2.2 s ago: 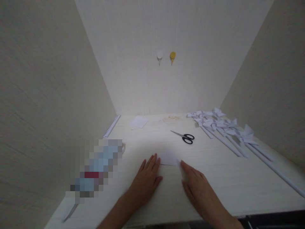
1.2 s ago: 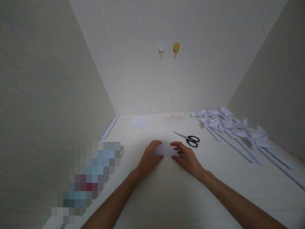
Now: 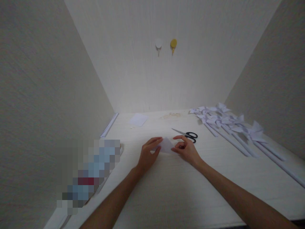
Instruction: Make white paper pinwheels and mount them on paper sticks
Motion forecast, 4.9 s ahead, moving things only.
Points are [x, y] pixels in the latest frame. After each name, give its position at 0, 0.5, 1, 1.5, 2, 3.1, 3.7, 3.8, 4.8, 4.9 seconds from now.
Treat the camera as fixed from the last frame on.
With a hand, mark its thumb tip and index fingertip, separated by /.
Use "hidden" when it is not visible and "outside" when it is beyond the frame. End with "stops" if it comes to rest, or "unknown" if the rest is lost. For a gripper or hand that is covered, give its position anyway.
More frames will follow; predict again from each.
white paper square: [166, 146] [167, 144] [165, 145] [167, 141] [165, 142] [159, 146] [162, 150] [163, 151] [169, 159] [170, 160]
left hand: [159, 147]/[164, 139] [159, 147]/[162, 148] [156, 149]/[160, 148] [160, 147]/[160, 142] [160, 145]/[147, 130] [154, 139]/[157, 139] [158, 142]/[160, 140] [160, 144]/[163, 143] [171, 155]/[175, 157] [172, 155]/[175, 158]
right hand: [171, 149]/[173, 140] [170, 149]/[173, 142] [171, 145]/[172, 146] [175, 141]/[172, 147] [173, 144]/[168, 146] [175, 151]/[163, 151] [172, 156]/[164, 157] [172, 160]/[165, 159] [170, 152]/[174, 152] [170, 151]/[175, 151]

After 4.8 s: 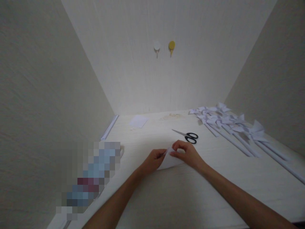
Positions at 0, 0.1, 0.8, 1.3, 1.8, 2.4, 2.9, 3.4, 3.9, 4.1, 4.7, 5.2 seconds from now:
left hand: [172, 156]/[176, 159] [172, 156]/[176, 160] [172, 156]/[169, 163] [171, 156]/[169, 163] [171, 156]/[170, 163] [171, 156]/[169, 162] [171, 156]/[170, 163] [171, 156]/[171, 163] [171, 155]/[170, 163] stops

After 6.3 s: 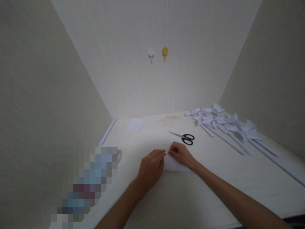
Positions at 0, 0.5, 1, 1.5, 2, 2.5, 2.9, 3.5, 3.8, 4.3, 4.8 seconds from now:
white paper square: [172, 164] [174, 162] [172, 160] [168, 155] [161, 159] [157, 162] [167, 154] [169, 153] [171, 152] [165, 153] [166, 152]
left hand: [163, 158]/[168, 154] [181, 181]/[178, 159] [184, 184]/[181, 160] [175, 167]/[172, 149] [164, 169]/[157, 154] [161, 170]/[154, 155] [160, 172]/[160, 157] [162, 172]/[159, 157] [176, 170]/[174, 157] stops
right hand: [170, 151]/[171, 153] [171, 149]/[172, 151] [172, 147]/[171, 148] [166, 162]/[165, 148] [163, 168]/[163, 153] [162, 172]/[159, 157] [158, 185]/[157, 159] [182, 173]/[182, 155] [184, 170]/[181, 156] [181, 172]/[180, 154] [176, 173]/[176, 158]

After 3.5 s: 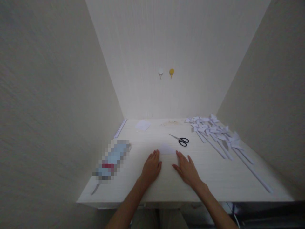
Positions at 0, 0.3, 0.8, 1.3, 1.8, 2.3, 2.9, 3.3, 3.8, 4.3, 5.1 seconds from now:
left hand: [160, 162]/[159, 151] [170, 162]/[170, 153] [172, 161]/[171, 152] [171, 162]/[171, 153] [155, 161]/[158, 153] [158, 157]/[160, 159] [169, 162]/[171, 154] [149, 158]/[152, 152] [151, 160]/[153, 153] [151, 162]/[153, 154] [150, 156]/[151, 149]
right hand: [174, 164]/[177, 152] [176, 163]/[176, 153] [173, 163]/[175, 151] [170, 163]/[171, 154] [170, 163]/[172, 154] [171, 164]/[172, 154] [172, 161]/[171, 154] [172, 162]/[172, 154] [162, 164]/[163, 152] [154, 165]/[155, 153] [175, 162]/[174, 152]

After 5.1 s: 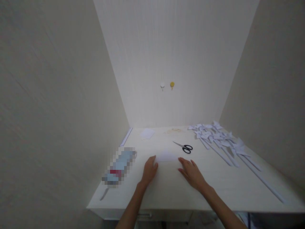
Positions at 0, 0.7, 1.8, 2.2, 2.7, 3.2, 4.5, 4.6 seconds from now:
white paper square: [167, 156] [168, 153] [156, 140] [157, 141] [157, 142] [157, 142] [157, 142] [153, 140]
black-handled scissors: [183, 147] [183, 147] [181, 145] [172, 152] [171, 157] stops
left hand: [156, 163]/[156, 156] [164, 154]/[160, 153] [158, 145]/[157, 146] [157, 144]/[158, 144] [158, 144]/[158, 144] [158, 145]/[158, 145] [157, 144]/[157, 144] [154, 144]/[154, 143]
right hand: [180, 168]/[178, 159] [182, 162]/[181, 154] [182, 147]/[184, 149] [172, 154]/[175, 157] [171, 159]/[175, 161] stops

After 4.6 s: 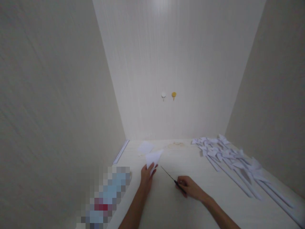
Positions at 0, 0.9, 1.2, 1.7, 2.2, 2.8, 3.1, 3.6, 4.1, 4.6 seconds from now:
white paper square: [153, 158] [156, 161] [156, 161] [157, 160] [159, 162] stops
black-handled scissors: [174, 181] [188, 168] [187, 167] [178, 172] [177, 180] stops
left hand: [154, 163]/[154, 162] [159, 166]/[157, 163] [160, 166]/[158, 164] [158, 164]/[158, 163] [159, 164]/[160, 165] stops
right hand: [175, 185]/[179, 189] [191, 170]/[192, 170] [192, 171]/[192, 170] [178, 175]/[182, 181] [178, 185]/[184, 190] stops

